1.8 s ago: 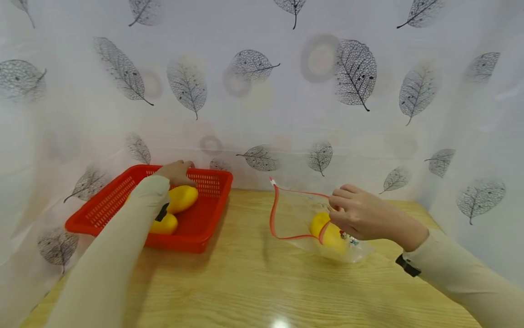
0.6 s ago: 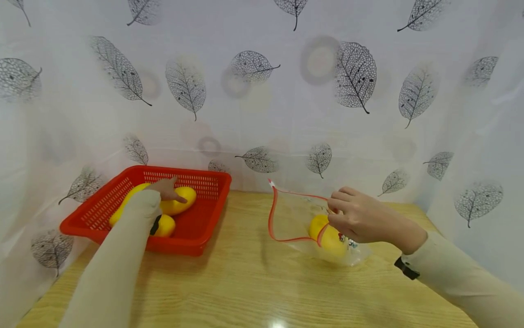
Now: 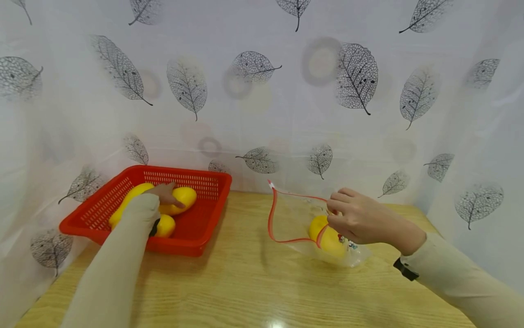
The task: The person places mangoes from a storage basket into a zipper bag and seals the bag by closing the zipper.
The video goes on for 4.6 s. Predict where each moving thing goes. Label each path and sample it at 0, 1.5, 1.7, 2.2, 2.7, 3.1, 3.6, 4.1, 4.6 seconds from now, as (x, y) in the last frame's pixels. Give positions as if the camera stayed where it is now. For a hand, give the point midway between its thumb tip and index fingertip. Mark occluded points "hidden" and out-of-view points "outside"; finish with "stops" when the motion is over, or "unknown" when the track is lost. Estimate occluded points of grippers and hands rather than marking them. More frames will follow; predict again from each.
left hand: (180, 196) (180, 200) (180, 200) (180, 200) (178, 202) (180, 202) (181, 202) (185, 201) (192, 203)

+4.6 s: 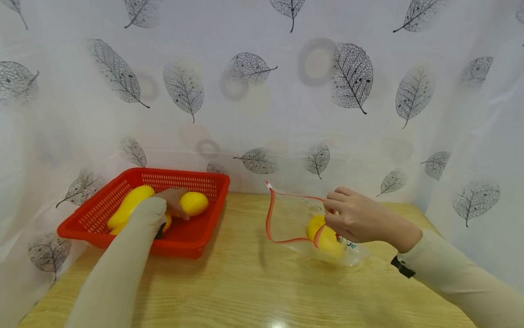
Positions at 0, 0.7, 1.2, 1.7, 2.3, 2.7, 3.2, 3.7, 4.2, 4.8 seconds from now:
yellow mango: (187, 205) (195, 207) (197, 206) (198, 210) stops
left hand: (190, 204) (199, 203) (202, 201) (207, 198) (206, 203) (203, 202) (197, 201) (197, 204) (197, 204) (201, 209)

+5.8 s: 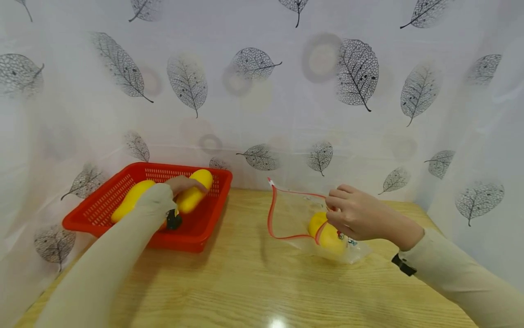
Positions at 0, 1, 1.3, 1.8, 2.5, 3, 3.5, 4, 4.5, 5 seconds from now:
yellow mango: (195, 190) (197, 182) (204, 183) (215, 189) (239, 199) (262, 205) (278, 213) (289, 217) stops
left hand: (200, 190) (203, 182) (209, 184) (217, 189) (241, 201) (262, 207) (278, 214) (289, 218) (291, 215) (290, 212)

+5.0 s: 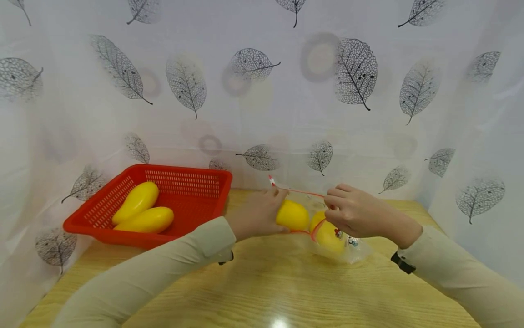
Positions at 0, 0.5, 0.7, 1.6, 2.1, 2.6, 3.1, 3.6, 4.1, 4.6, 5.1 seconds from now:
yellow mango: (289, 215) (291, 215) (294, 217) (298, 213) (299, 213) (295, 223) (297, 225) (309, 196) (306, 206) (299, 219) (300, 215)
clear zipper bag with red seal: (317, 224) (318, 223) (318, 223) (315, 216) (315, 216) (314, 223) (316, 221) (317, 204) (316, 216) (313, 229) (315, 228)
yellow mango: (328, 233) (328, 233) (328, 233) (320, 234) (321, 235) (329, 233) (330, 231) (315, 227) (325, 241) stops
left hand: (290, 212) (292, 207) (292, 205) (293, 188) (291, 189) (273, 199) (268, 223) (289, 170) (269, 192) (255, 217) (262, 211)
right hand: (331, 219) (331, 220) (331, 220) (329, 214) (331, 215) (331, 212) (331, 210) (340, 193) (341, 196) (324, 216) (318, 215)

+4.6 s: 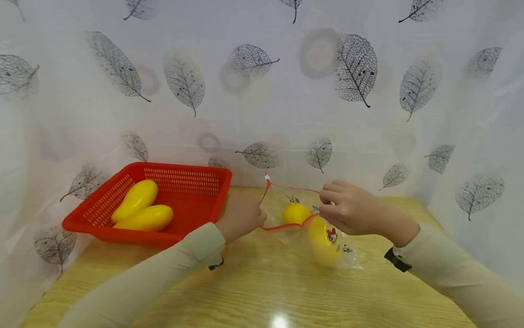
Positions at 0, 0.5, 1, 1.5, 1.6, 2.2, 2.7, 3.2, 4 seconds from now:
left hand: (255, 215) (261, 209) (259, 205) (248, 192) (241, 188) (198, 158) (177, 170) (165, 186) (165, 205)

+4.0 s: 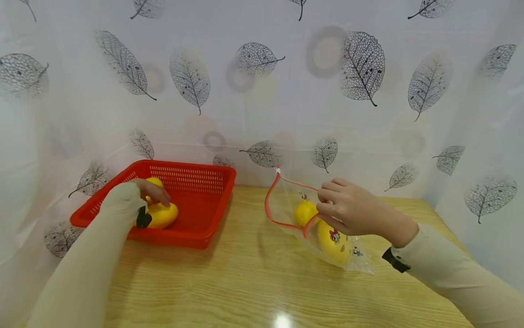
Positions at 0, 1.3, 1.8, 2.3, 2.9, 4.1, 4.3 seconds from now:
yellow mango: (152, 217) (167, 213) (168, 214) (178, 210) (185, 207) (192, 206) (193, 204)
left hand: (170, 202) (179, 201) (167, 210) (174, 208) (186, 205) (189, 204) (191, 203)

